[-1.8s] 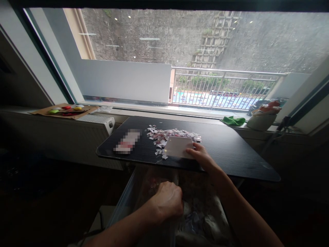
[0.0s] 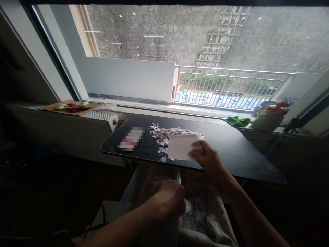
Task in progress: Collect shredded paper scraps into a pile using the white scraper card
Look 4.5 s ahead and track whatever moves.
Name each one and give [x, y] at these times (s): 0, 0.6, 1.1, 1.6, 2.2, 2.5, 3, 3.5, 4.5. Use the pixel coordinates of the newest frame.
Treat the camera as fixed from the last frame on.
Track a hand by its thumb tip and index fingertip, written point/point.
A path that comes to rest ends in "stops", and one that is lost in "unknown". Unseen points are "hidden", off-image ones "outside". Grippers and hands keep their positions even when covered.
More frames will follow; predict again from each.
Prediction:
white scraper card: [184, 148] [190, 148] [195, 147] [191, 147] [203, 148] [208, 143] [210, 152] stops
right hand: [192, 152]/[191, 148] [198, 152]/[197, 148] [204, 152]/[203, 146] [200, 152]/[197, 147] [209, 153]/[207, 148] [215, 148]/[215, 144] [223, 149]/[223, 144] [187, 157]/[180, 158] [189, 148]/[189, 151]

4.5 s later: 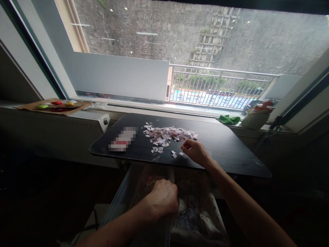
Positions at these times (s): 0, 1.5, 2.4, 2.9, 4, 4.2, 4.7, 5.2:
white scraper card: [203, 150] [203, 150] [202, 152] [214, 156] [201, 148] [199, 148] [201, 154] [199, 149]
right hand: [182, 147]/[182, 149] [183, 148]/[181, 149] [201, 159]/[205, 147] [218, 152]/[219, 139] [204, 144]/[201, 139] [201, 145]/[199, 138] [199, 147]/[195, 139] [198, 148]/[195, 139]

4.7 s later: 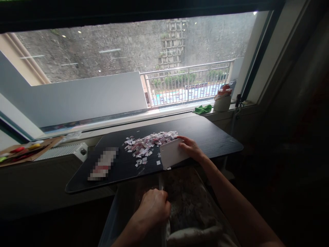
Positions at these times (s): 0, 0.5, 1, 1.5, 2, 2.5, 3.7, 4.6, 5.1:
white scraper card: [174, 154] [170, 150] [174, 150] [174, 149] [168, 150] [169, 153] [164, 155] [163, 157] [163, 148]
right hand: [180, 145]/[176, 138] [178, 146]/[175, 139] [181, 145]/[177, 139] [183, 143]/[179, 138] [176, 147]/[174, 142] [176, 148]/[173, 144] [171, 150]/[169, 145] [171, 150]/[168, 147] [170, 144]/[167, 142]

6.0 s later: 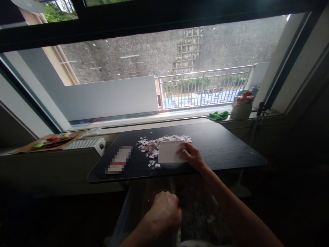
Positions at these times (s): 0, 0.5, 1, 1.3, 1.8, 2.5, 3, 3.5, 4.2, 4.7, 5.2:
white scraper card: [172, 152] [174, 152] [177, 152] [179, 153] [182, 155] [183, 157] [183, 155] [173, 154] [175, 154] [177, 153] [184, 154]
right hand: [182, 150]/[179, 146] [185, 149]/[182, 146] [187, 149]/[183, 146] [189, 149]/[185, 145] [192, 148]/[186, 146] [192, 150]/[186, 147] [192, 149]/[188, 146] [181, 151]/[179, 147] [184, 151]/[180, 148] [187, 150]/[183, 147] [195, 151]/[190, 147]

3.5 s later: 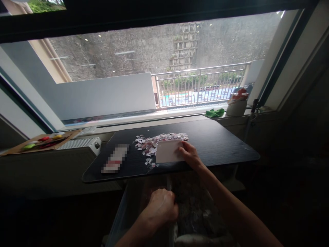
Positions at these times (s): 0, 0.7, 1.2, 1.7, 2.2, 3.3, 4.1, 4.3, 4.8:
white scraper card: [170, 152] [171, 151] [174, 151] [181, 151] [185, 151] [185, 154] [175, 158] [169, 158] [167, 156]
right hand: [178, 148]/[176, 145] [181, 148]/[177, 145] [184, 148]/[180, 144] [191, 148]/[187, 144] [196, 148]/[191, 143] [196, 148]/[192, 145] [183, 156]/[181, 152] [178, 155]/[176, 152] [177, 155]/[175, 151]

